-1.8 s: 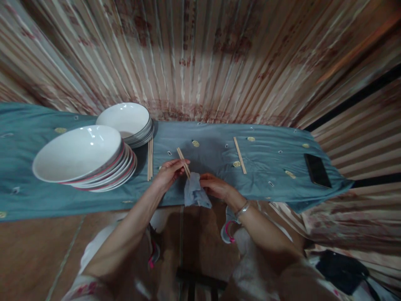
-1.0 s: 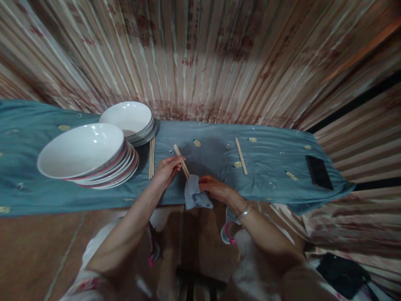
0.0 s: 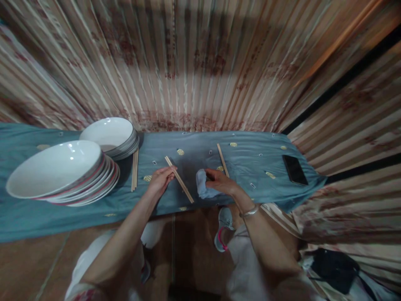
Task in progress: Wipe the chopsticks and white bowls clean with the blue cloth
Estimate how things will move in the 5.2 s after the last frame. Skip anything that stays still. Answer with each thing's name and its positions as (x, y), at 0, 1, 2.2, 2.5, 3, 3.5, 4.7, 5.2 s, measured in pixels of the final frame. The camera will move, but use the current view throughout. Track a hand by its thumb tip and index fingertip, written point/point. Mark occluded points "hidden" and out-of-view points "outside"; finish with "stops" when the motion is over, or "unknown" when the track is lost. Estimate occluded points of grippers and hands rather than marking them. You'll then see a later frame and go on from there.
blue cloth: (204, 185) (220, 178) (224, 177) (229, 177) (228, 179) (216, 172) hidden (192, 173)
pair of wooden chopsticks: (180, 180) (214, 155) (218, 159) stops
pair of wooden chopsticks: (136, 170) (136, 170) (136, 170) (136, 170) (136, 170) (136, 170) (140, 164) (156, 164)
left hand: (179, 167)/(177, 168) (216, 150)/(213, 151) (217, 158)/(219, 153) (217, 159)/(220, 156) (219, 158)/(223, 155) (185, 170)/(186, 165) (143, 179)/(143, 172) (149, 178)/(152, 177)
right hand: (202, 186)/(200, 180) (217, 169)/(220, 169) (221, 167)/(225, 168) (227, 166)/(229, 168) (224, 168)/(225, 166) (214, 158)/(212, 165) unknown

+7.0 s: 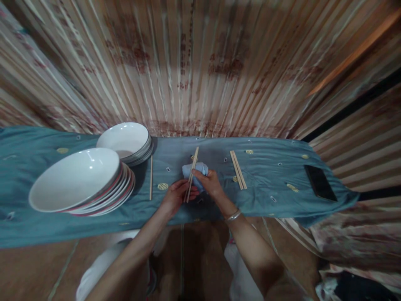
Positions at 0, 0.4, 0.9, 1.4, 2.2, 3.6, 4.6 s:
blue cloth: (195, 174) (200, 173) (197, 174) (193, 174) (189, 176) (214, 164) (212, 165)
pair of wooden chopsticks: (192, 174) (197, 171) (197, 168) (194, 162) (194, 160) (200, 180) (199, 179)
left hand: (192, 184)/(191, 183) (195, 185)/(198, 187) (196, 185)/(196, 185) (190, 179)/(192, 181) (189, 178)/(188, 185) (198, 190)/(196, 190) (196, 186)/(196, 191)
right hand: (193, 171)/(195, 177) (197, 168)/(200, 174) (198, 165)/(201, 177) (198, 168)/(197, 176) (187, 178)/(188, 179) (214, 163)/(217, 163) (211, 165)/(212, 165)

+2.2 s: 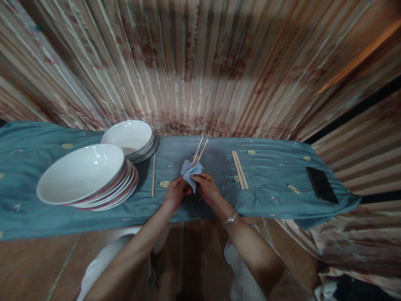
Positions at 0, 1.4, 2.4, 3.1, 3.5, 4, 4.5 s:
blue cloth: (191, 174) (216, 163) (214, 164) (215, 163) (206, 169) (199, 174) (216, 165)
pair of wooden chopsticks: (197, 158) (202, 178) (201, 177) (204, 178) (207, 170) (205, 165) (204, 179)
left hand: (191, 176)/(190, 183) (200, 188)/(197, 188) (198, 184)/(197, 189) (201, 186)/(200, 192) (200, 185)/(199, 190) (197, 185)/(194, 187) (201, 190)/(197, 191)
right hand: (189, 175)/(190, 176) (217, 162)/(219, 162) (213, 164)/(214, 163) (220, 159)/(221, 160) (209, 165)/(209, 165) (199, 171)/(200, 170) (219, 161)/(221, 161)

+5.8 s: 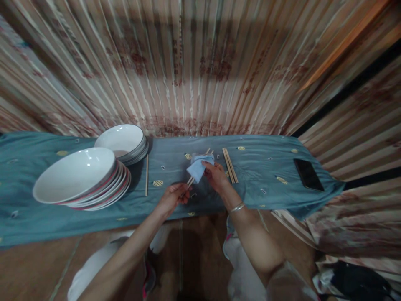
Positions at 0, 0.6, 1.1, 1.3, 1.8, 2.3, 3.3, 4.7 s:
blue cloth: (199, 166) (205, 163) (190, 173) (192, 171) (207, 162) (193, 171) (184, 197) (181, 210)
pair of wooden chopsticks: (197, 171) (196, 178) (194, 165) (195, 166) (197, 179) (195, 167) (181, 188) (176, 189)
left hand: (191, 186)/(191, 189) (192, 187)/(191, 193) (188, 184)/(188, 190) (189, 184)/(189, 190) (193, 189)/(193, 195) (190, 185)/(189, 191) (177, 175)/(179, 176) (178, 177)/(175, 179)
right hand: (200, 162)/(202, 162) (207, 158)/(209, 158) (191, 169)/(192, 170) (194, 167)/(195, 168) (210, 157)/(212, 157) (194, 167)/(196, 168) (182, 193)/(182, 192) (179, 206)/(182, 206)

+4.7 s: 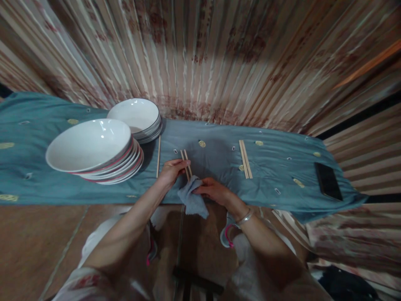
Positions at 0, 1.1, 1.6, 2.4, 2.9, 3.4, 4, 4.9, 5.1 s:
blue cloth: (193, 197) (190, 206) (194, 194) (191, 200) (193, 205) (194, 203) (195, 200) (217, 188) (221, 183)
left hand: (193, 163)/(188, 164) (187, 157)/(183, 159) (196, 164)/(195, 166) (193, 161)/(187, 164) (191, 158)/(189, 159) (197, 164)/(195, 165) (189, 157)/(185, 159) (188, 153)/(184, 156) (195, 157)/(191, 158)
right hand: (192, 193)/(193, 193) (189, 201)/(190, 202) (194, 187)/(194, 186) (191, 196)/(192, 197) (192, 199)/(194, 200) unknown

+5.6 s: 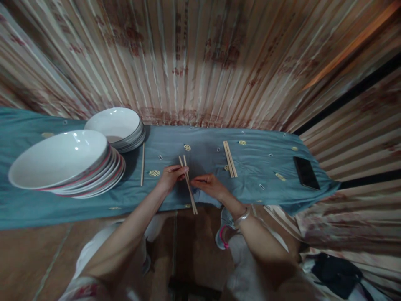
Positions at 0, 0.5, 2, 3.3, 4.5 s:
blue cloth: (207, 198) (204, 196) (238, 185) (246, 175) (194, 177)
pair of wooden chopsticks: (189, 185) (189, 186) (231, 156) (231, 160) (232, 163)
single wooden chopstick: (143, 164) (143, 164) (143, 164) (143, 164) (159, 161)
left hand: (191, 169)/(188, 171) (191, 170)/(189, 172) (224, 154)/(223, 152) (227, 171)/(228, 161) (152, 176)/(150, 172)
right hand: (191, 183)/(189, 186) (187, 180)/(187, 183) (232, 171)/(232, 172) (240, 164)/(242, 164) (198, 172)/(203, 172)

